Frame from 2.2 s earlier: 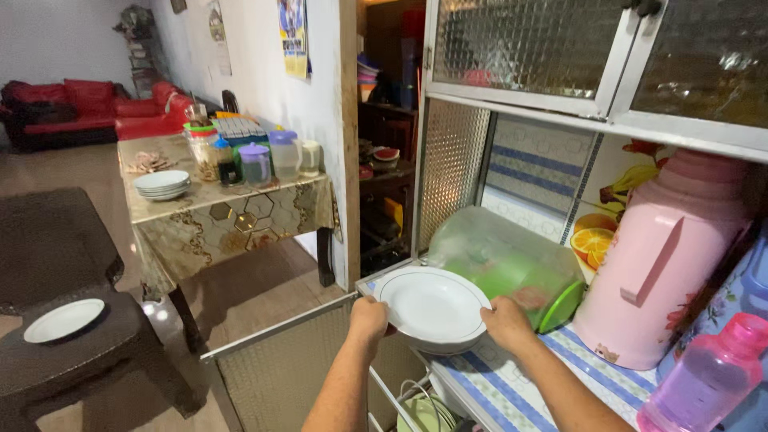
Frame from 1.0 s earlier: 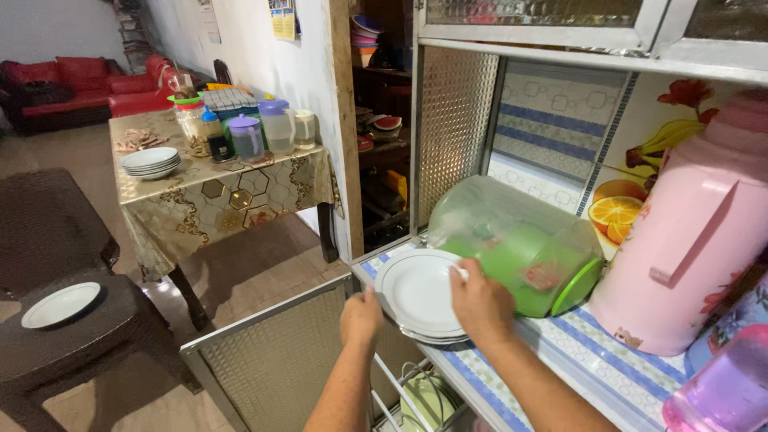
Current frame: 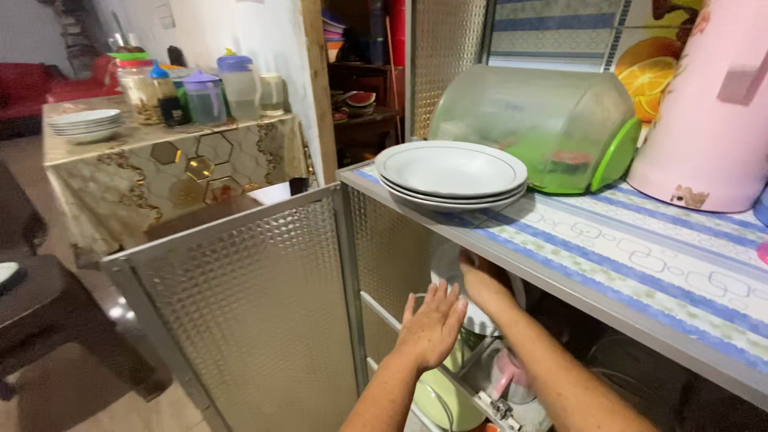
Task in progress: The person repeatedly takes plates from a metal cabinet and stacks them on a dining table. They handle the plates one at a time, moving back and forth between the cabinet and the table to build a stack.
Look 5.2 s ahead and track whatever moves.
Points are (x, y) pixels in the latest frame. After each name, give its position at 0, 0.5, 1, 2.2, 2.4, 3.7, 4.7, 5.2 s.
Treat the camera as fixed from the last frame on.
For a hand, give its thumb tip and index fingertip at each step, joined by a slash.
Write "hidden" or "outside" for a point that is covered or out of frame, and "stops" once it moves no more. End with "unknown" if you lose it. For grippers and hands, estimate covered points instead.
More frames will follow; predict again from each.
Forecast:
white deep plate with thin rim line: (468, 290) (473, 287) (472, 289) (423, 43) (450, 93) (447, 198) (447, 184) (447, 184)
left hand: (461, 304)/(452, 283) (475, 313)/(462, 290) (460, 302)/(445, 280) (346, 56)/(294, 35) (366, 83)/(361, 102) (377, 177)/(361, 194) (385, 120)/(405, 132) (354, 234)/(390, 236)
right hand: (482, 253)/(473, 250) (497, 268)/(499, 254) (498, 276)/(499, 257) (513, 29)/(518, 65) (537, 74)/(542, 89) (511, 189)/(511, 178) (407, 149)/(365, 170) (395, 293)/(402, 261)

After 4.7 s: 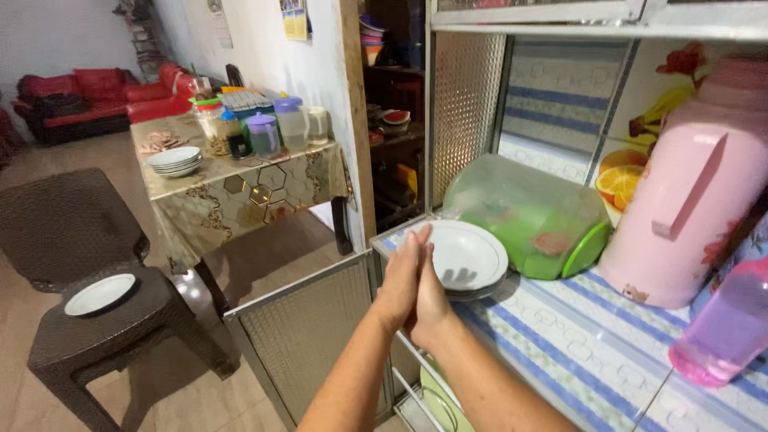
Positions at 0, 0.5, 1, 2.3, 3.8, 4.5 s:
white deep plate with thin rim line: hidden (473, 335) (477, 322) (423, 305) (467, 257) (465, 265)
left hand: (413, 236)/(426, 226) (388, 287)/(414, 280) (433, 310)/(437, 297) (392, 301)/(393, 296) (420, 256)/(404, 253) (427, 265)/(409, 259)
right hand: (427, 248)/(398, 248) (416, 329)/(423, 300) (498, 334)/(504, 303) (458, 319)/(441, 304) (515, 265)/(525, 270) (506, 269)/(528, 273)

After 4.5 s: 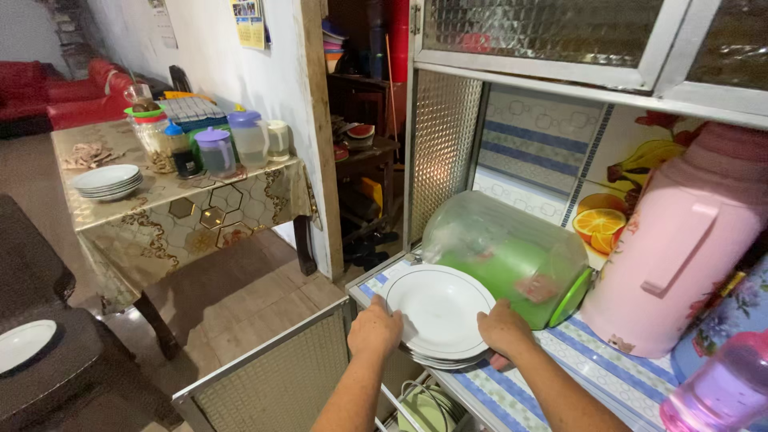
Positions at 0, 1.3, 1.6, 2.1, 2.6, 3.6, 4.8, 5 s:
white deep plate with thin rim line: (438, 308) (401, 283) (405, 295) stops
white deep plate with thin rim line: hidden hidden hidden (449, 418) (449, 418) (446, 407) (513, 381) (566, 286)
left hand: (399, 313)/(379, 305) (367, 266)/(345, 262) (344, 254)/(357, 250) (392, 372)/(395, 356) (427, 359)/(437, 357) (444, 387)/(435, 389) (488, 331)/(478, 278) (449, 279)/(433, 236)
right hand: (480, 311)/(500, 312) (429, 257)/(447, 255) (371, 319)/(361, 277) (401, 373)/(388, 360) (438, 369)/(442, 354) (467, 349)/(469, 331) (491, 258)/(493, 265) (540, 227)/(538, 233)

